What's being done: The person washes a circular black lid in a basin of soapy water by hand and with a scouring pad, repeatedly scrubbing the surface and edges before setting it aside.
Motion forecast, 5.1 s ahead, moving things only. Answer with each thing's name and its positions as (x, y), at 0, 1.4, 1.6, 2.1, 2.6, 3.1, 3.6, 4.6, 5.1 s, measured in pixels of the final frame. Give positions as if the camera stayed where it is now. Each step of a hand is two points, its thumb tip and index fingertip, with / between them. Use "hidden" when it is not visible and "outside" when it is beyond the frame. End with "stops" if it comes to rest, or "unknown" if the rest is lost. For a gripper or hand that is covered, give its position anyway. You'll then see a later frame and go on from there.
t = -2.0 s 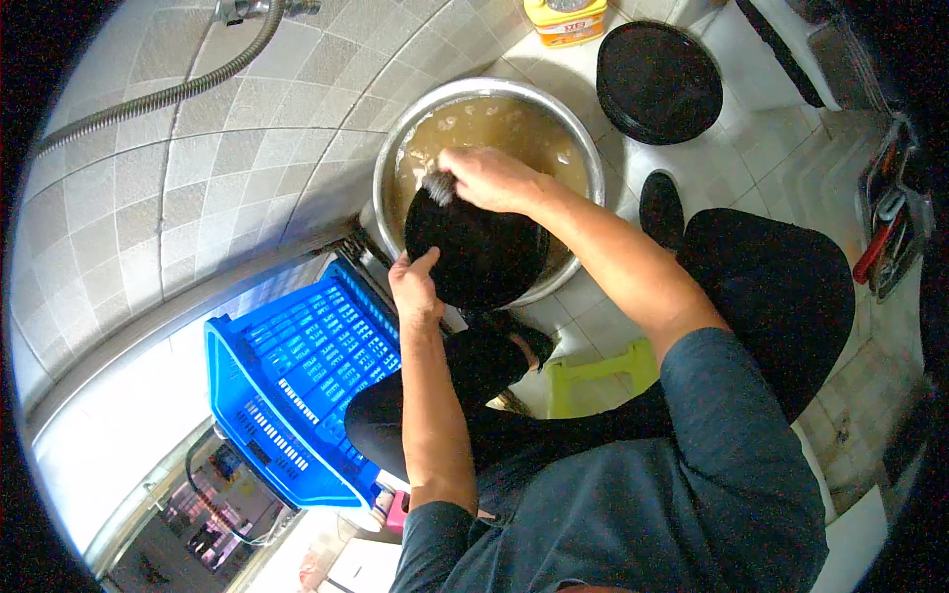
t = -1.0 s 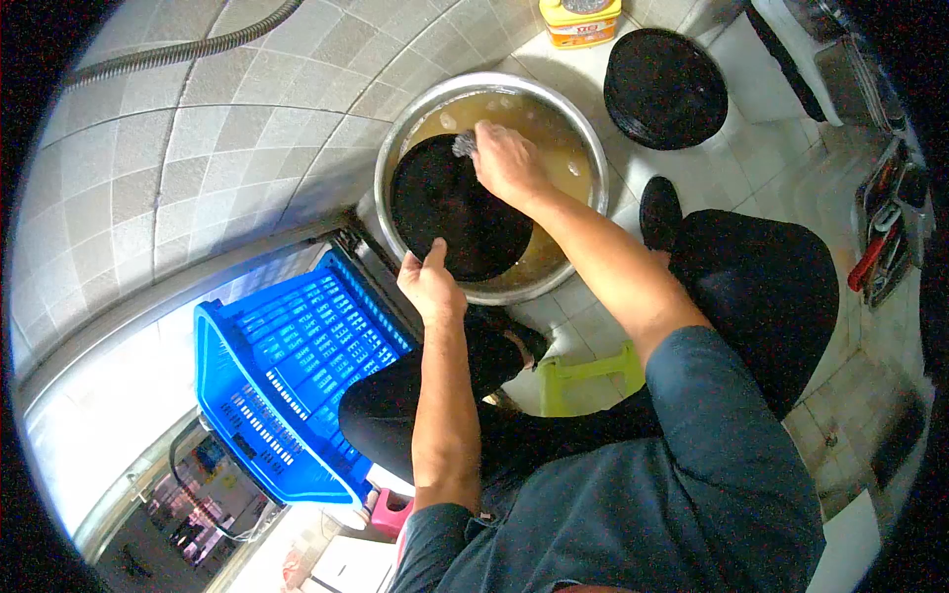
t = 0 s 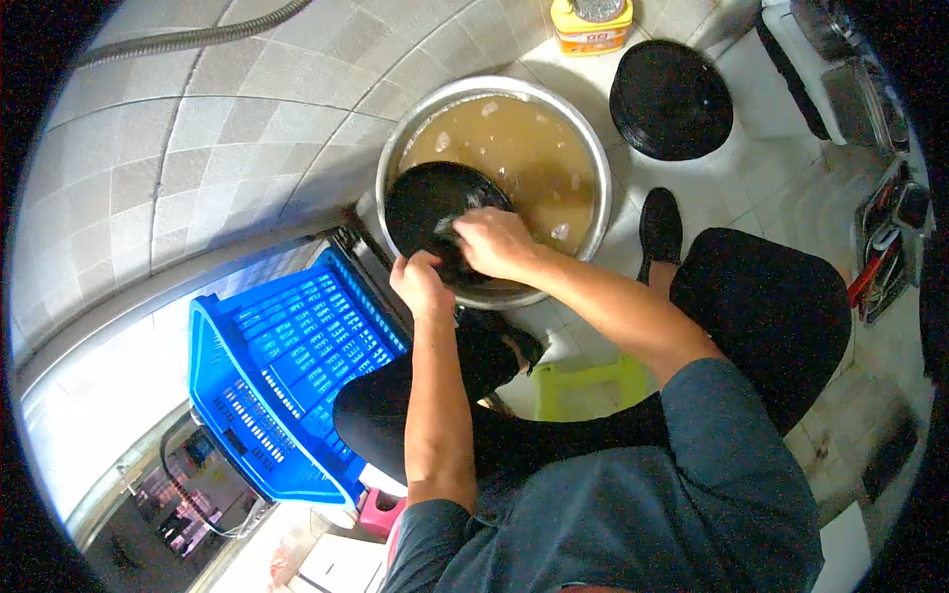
round black lid: (446, 221) (464, 221) (462, 216) (489, 210) (476, 213) (459, 216) (397, 192) (482, 197) (511, 187)
steel wool scouring pad: (448, 228) (504, 212) (501, 256) (532, 175) (531, 184) (521, 186) (519, 204) (559, 208) (574, 206)
left hand: (435, 255)/(424, 250) (441, 253)/(435, 236) (438, 249)/(418, 238) (450, 216)/(469, 216) (458, 219)/(473, 224) (423, 211)/(424, 223) (354, 200)/(352, 215) (456, 224)/(466, 221) (513, 240)/(473, 230)
right hand: (468, 234)/(473, 231) (516, 221)/(517, 216) (507, 246)/(513, 246) (528, 174)/(535, 187) (532, 180)/(536, 194) (515, 179)/(528, 193) (519, 194)/(519, 196) (541, 210)/(541, 200) (558, 207)/(553, 191)

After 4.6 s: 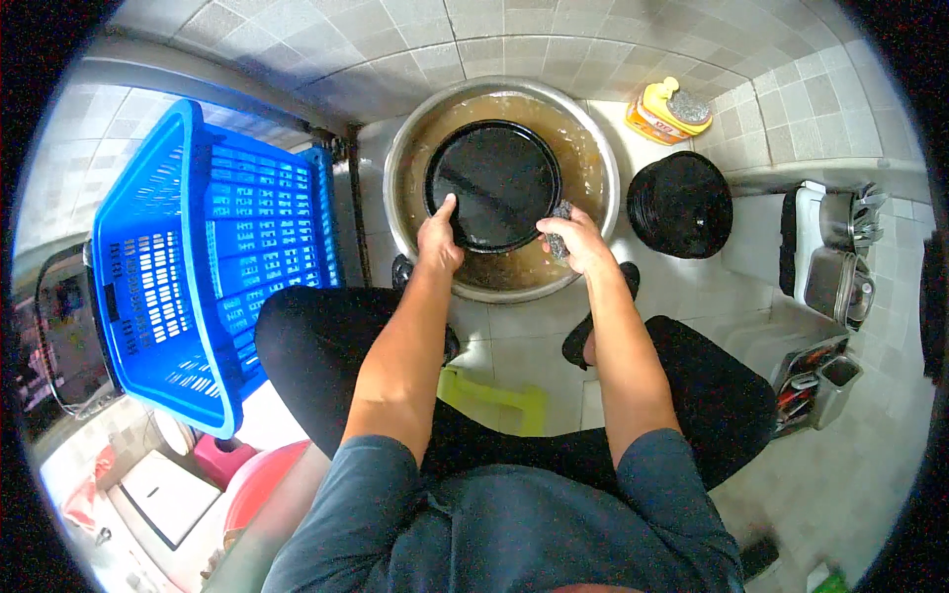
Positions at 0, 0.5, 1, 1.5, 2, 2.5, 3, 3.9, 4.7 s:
round black lid: (494, 185) (517, 192) (521, 185) (498, 175) (458, 204) (476, 224) (471, 232) (478, 232) (489, 248)
steel wool scouring pad: (559, 231) (561, 238) (558, 229) (539, 205) (481, 213) (466, 199) (451, 185) (516, 236) (463, 216)
left hand: (453, 194)/(457, 198) (491, 237)/(460, 209) (506, 255)/(503, 213) (496, 208)/(491, 201) (457, 216)/(445, 204) (469, 228)/(445, 210) (472, 225)/(449, 223) (450, 214)/(443, 232) (443, 216)/(455, 219)
right hand: (544, 224)/(546, 216) (548, 231)/(550, 216) (540, 218)/(545, 209) (527, 180)/(528, 192) (485, 232)/(500, 209) (500, 181)/(503, 172) (456, 187)/(462, 181) (521, 239)/(527, 234) (474, 229)/(473, 224)

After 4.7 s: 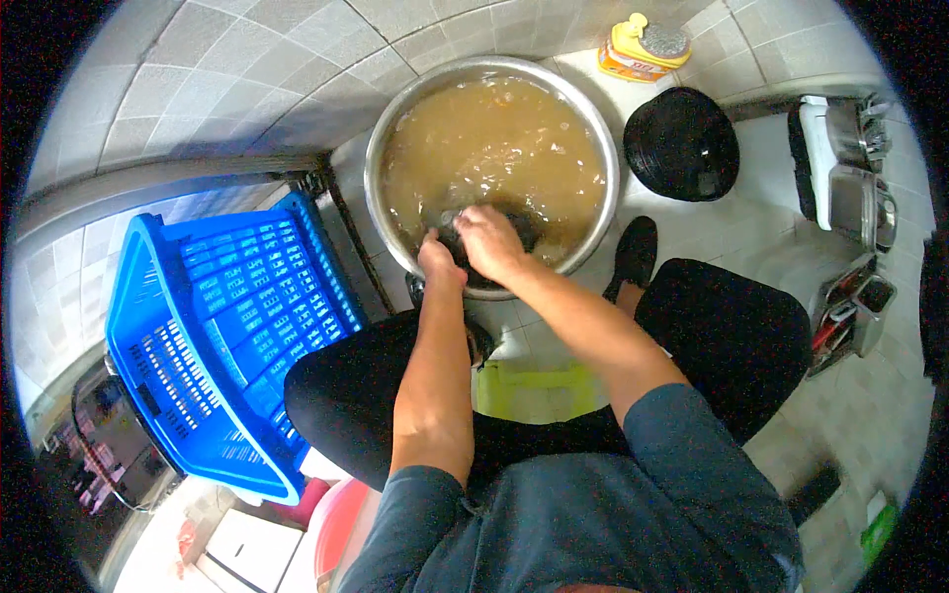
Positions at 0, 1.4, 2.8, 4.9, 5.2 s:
round black lid: (488, 242) (489, 221) (469, 216) (480, 239) (469, 218)
steel wool scouring pad: (451, 222) (418, 189) (426, 200) (519, 176) (522, 176)
left hand: (431, 225)/(445, 222) (462, 247)/(454, 227) (464, 239)/(453, 216) (459, 212)/(471, 212) (463, 224)/(461, 220)
right hand: (466, 232)/(464, 226) (428, 184)/(420, 169) (445, 192)/(432, 169) (519, 171)/(519, 163) (525, 173)/(526, 168)

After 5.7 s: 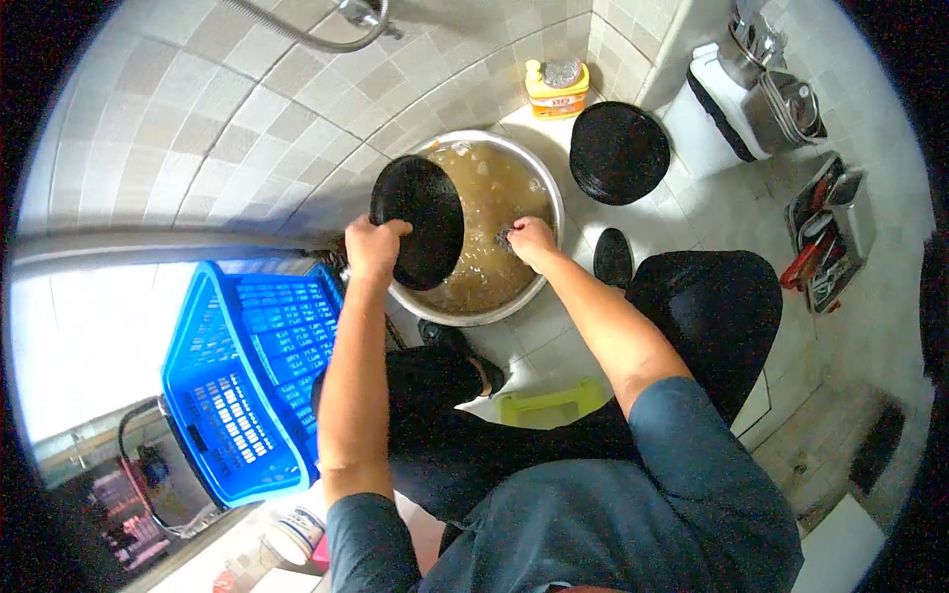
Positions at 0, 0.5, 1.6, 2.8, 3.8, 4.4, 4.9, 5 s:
round black lid: (418, 221) (410, 195) (598, 159) (627, 148) stops
steel wool scouring pad: (507, 237) (497, 255) hidden hidden hidden hidden (487, 238) (494, 228)
left hand: (408, 224)/(401, 217) (394, 223)/(389, 205) (450, 255)/(439, 244) (435, 263)/(429, 261) (449, 265)/(440, 268) (456, 264)/(446, 272) (443, 265)/(425, 267) (442, 264)/(426, 266)
right hand: (512, 230)/(517, 223) (494, 236)/(512, 233) (615, 181)/(612, 183) (497, 242)/(498, 234) (485, 255)/(484, 258) (504, 258)/(506, 249) (486, 248)/(493, 231) (490, 237)/(498, 219)

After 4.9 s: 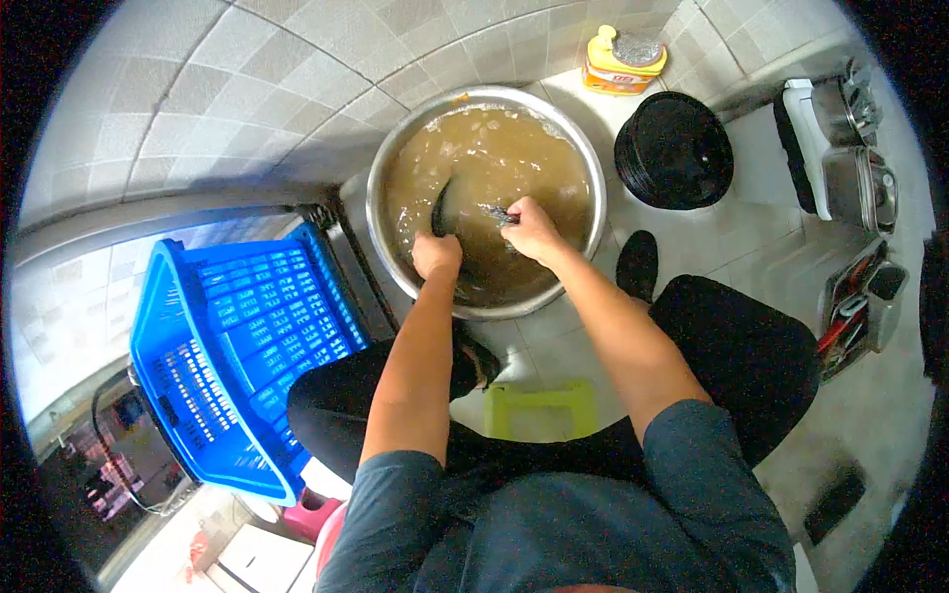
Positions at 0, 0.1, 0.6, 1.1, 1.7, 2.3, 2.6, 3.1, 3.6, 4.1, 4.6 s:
round black lid: (457, 221) (459, 217) (463, 240) (476, 245) (460, 255) (474, 242) (489, 250) (479, 242) (443, 226) (455, 226) (479, 230)
steel wool scouring pad: (503, 216) (514, 207) (476, 250) (450, 203) (448, 254) (468, 216) (479, 196) (491, 196) (463, 207) (431, 239) (426, 231)
left hand: (446, 238)/(425, 236) (446, 238)/(426, 236) (445, 249)/(442, 245) (466, 253)/(462, 241) (440, 248)/(457, 240) (467, 270)/(456, 259) (464, 284)/(461, 270) (460, 272)/(448, 264) (440, 268)/(425, 246) (438, 269)/(422, 253) (448, 272)/(439, 250)
right hand: (501, 229)/(511, 209) (508, 218)/(520, 196) (484, 260)/(476, 239) (456, 208)/(451, 203) (456, 257)/(453, 249) (519, 233)/(518, 234) (481, 204)/(483, 192) (495, 203)/(499, 200) (469, 221)/(468, 218) (447, 249)/(447, 245) (434, 234)/(435, 234)

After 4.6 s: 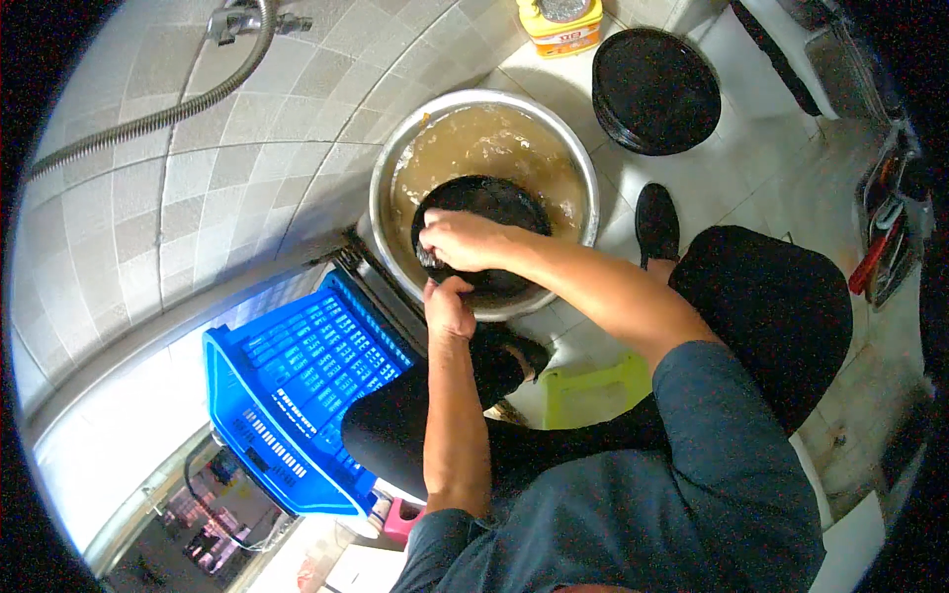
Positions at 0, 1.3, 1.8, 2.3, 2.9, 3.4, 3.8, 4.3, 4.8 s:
round black lid: (480, 236) (499, 259) (460, 233) (450, 236) (446, 242) (483, 251) (465, 242) (503, 245) (471, 228)
steel wool scouring pad: (429, 254) (467, 201) (495, 190) (501, 211) (488, 233) (438, 206) (484, 206) (476, 190) (457, 271)
left hand: (461, 284)/(449, 265) (460, 278)/(460, 251) (450, 278)/(438, 262) (429, 251)/(422, 254) (435, 275)/(422, 268) (466, 288)/(447, 265) (453, 280)/(434, 271) (487, 284)/(476, 259) (436, 264)/(453, 246)
right hand: (437, 254)/(438, 254) (474, 199)/(461, 190) (503, 195)/(504, 194) (499, 212)/(509, 199) (496, 244)/(496, 241) (450, 209)/(448, 199) (493, 207)/(492, 200) (489, 197)/(489, 193) (462, 268)/(462, 264)

